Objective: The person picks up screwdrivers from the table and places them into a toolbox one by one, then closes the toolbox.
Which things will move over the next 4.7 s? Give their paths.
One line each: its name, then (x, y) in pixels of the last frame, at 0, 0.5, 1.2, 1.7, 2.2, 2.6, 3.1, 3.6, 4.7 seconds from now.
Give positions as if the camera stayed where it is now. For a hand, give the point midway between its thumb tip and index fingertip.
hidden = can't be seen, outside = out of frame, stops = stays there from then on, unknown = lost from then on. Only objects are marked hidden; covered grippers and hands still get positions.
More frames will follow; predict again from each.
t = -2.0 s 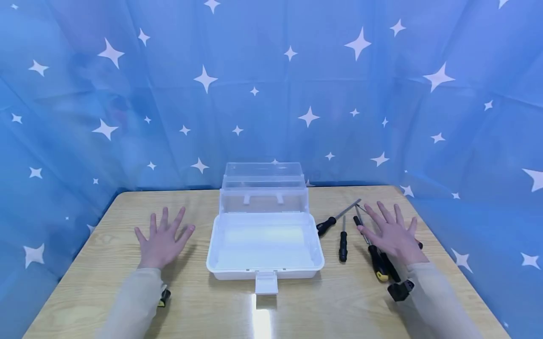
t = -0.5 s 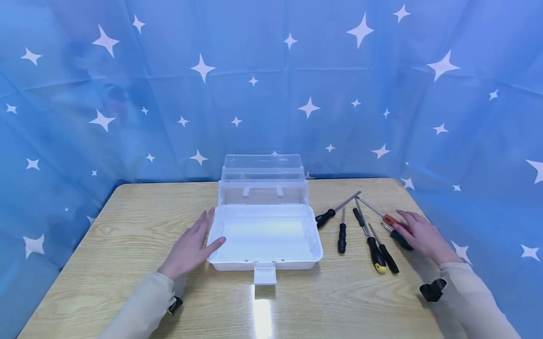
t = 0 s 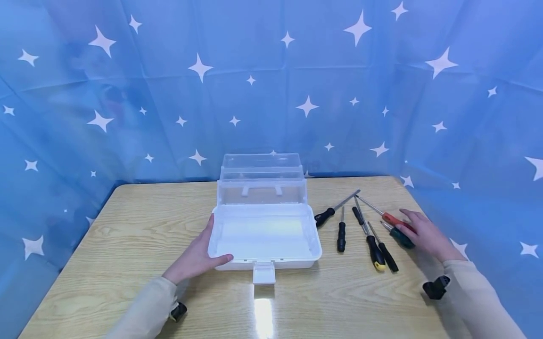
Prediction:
orange-handled screwdriver: (384, 216) (384, 216) (383, 216) (388, 213) (392, 214) (389, 214) (379, 214) (364, 211) (333, 212)
right hand: (405, 218) (401, 219) (397, 220) (401, 216) (407, 217) (404, 217) (395, 218) (380, 215) (350, 216)

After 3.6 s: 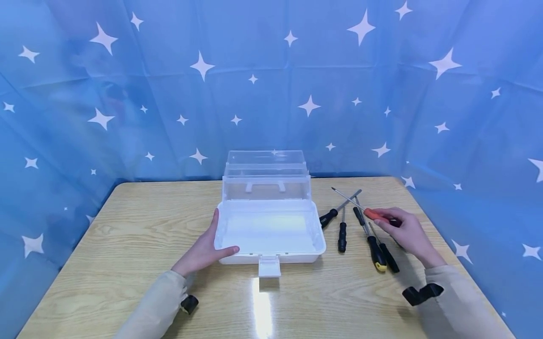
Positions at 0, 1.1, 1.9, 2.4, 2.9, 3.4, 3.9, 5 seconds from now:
orange-handled screwdriver: (366, 212) (334, 212) (314, 219) (303, 222) (292, 224) (282, 229) (276, 237) (279, 250)
right hand: (382, 216) (351, 216) (330, 221) (320, 224) (309, 226) (301, 232) (293, 238) (293, 246)

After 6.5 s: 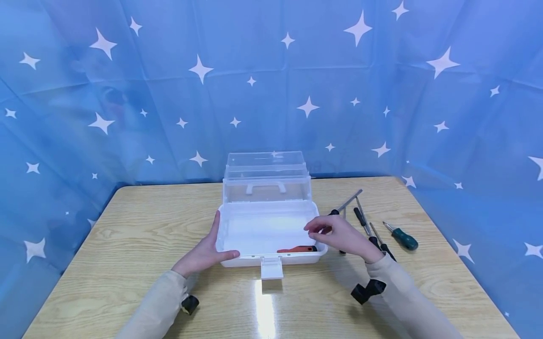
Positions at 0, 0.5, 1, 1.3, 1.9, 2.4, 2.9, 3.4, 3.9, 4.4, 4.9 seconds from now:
right hand: (315, 233) (329, 231) (338, 235) (342, 235) (352, 237) (359, 239) (366, 238) (374, 238) (381, 238) (382, 243) (375, 242)

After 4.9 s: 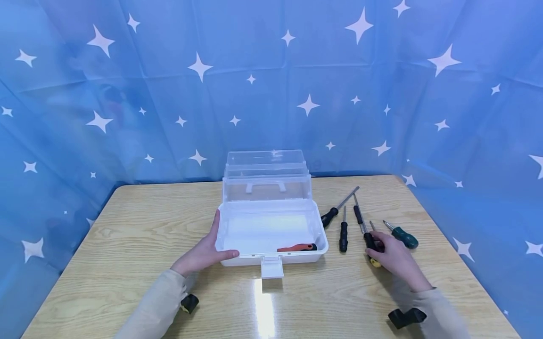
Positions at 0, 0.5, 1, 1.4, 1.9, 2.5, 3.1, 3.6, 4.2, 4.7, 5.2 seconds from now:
black and yellow screwdriver: (367, 232) (365, 228) (369, 224) (373, 219) (375, 216) (382, 211) (379, 210) (380, 207) (379, 208) (375, 208) (361, 211)
right hand: (375, 241) (373, 238) (381, 232) (385, 226) (389, 223) (395, 218) (393, 217) (394, 215) (392, 216) (386, 218) (371, 219)

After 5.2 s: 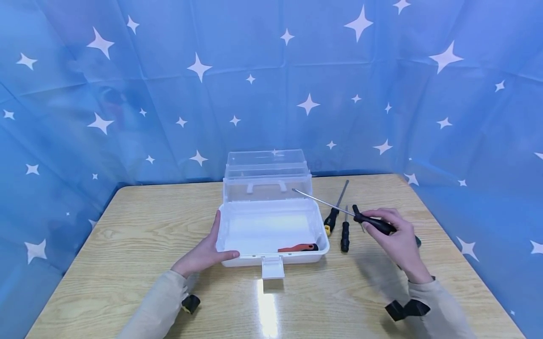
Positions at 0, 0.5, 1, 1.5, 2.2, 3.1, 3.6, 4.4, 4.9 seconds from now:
black and yellow screwdriver: (354, 216) (337, 223) (323, 228) (308, 231) (295, 233) (280, 235) stops
right hand: (372, 219) (356, 225) (342, 230) (328, 233) (313, 235) (295, 235) (295, 236) (310, 230) (323, 224)

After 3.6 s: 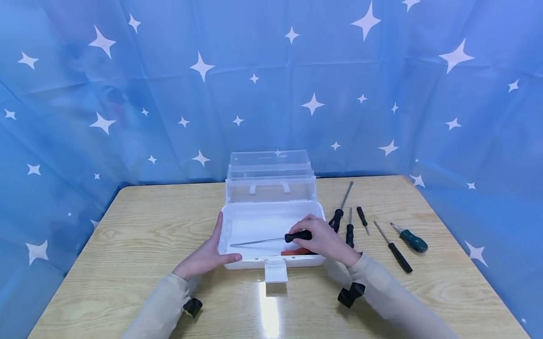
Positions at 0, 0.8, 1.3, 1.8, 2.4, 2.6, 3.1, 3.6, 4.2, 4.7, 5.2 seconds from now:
right hand: (298, 239) (314, 233) (328, 227) (339, 226) (345, 227) (346, 226) (346, 224) (344, 220) (344, 221) (347, 227) (352, 227)

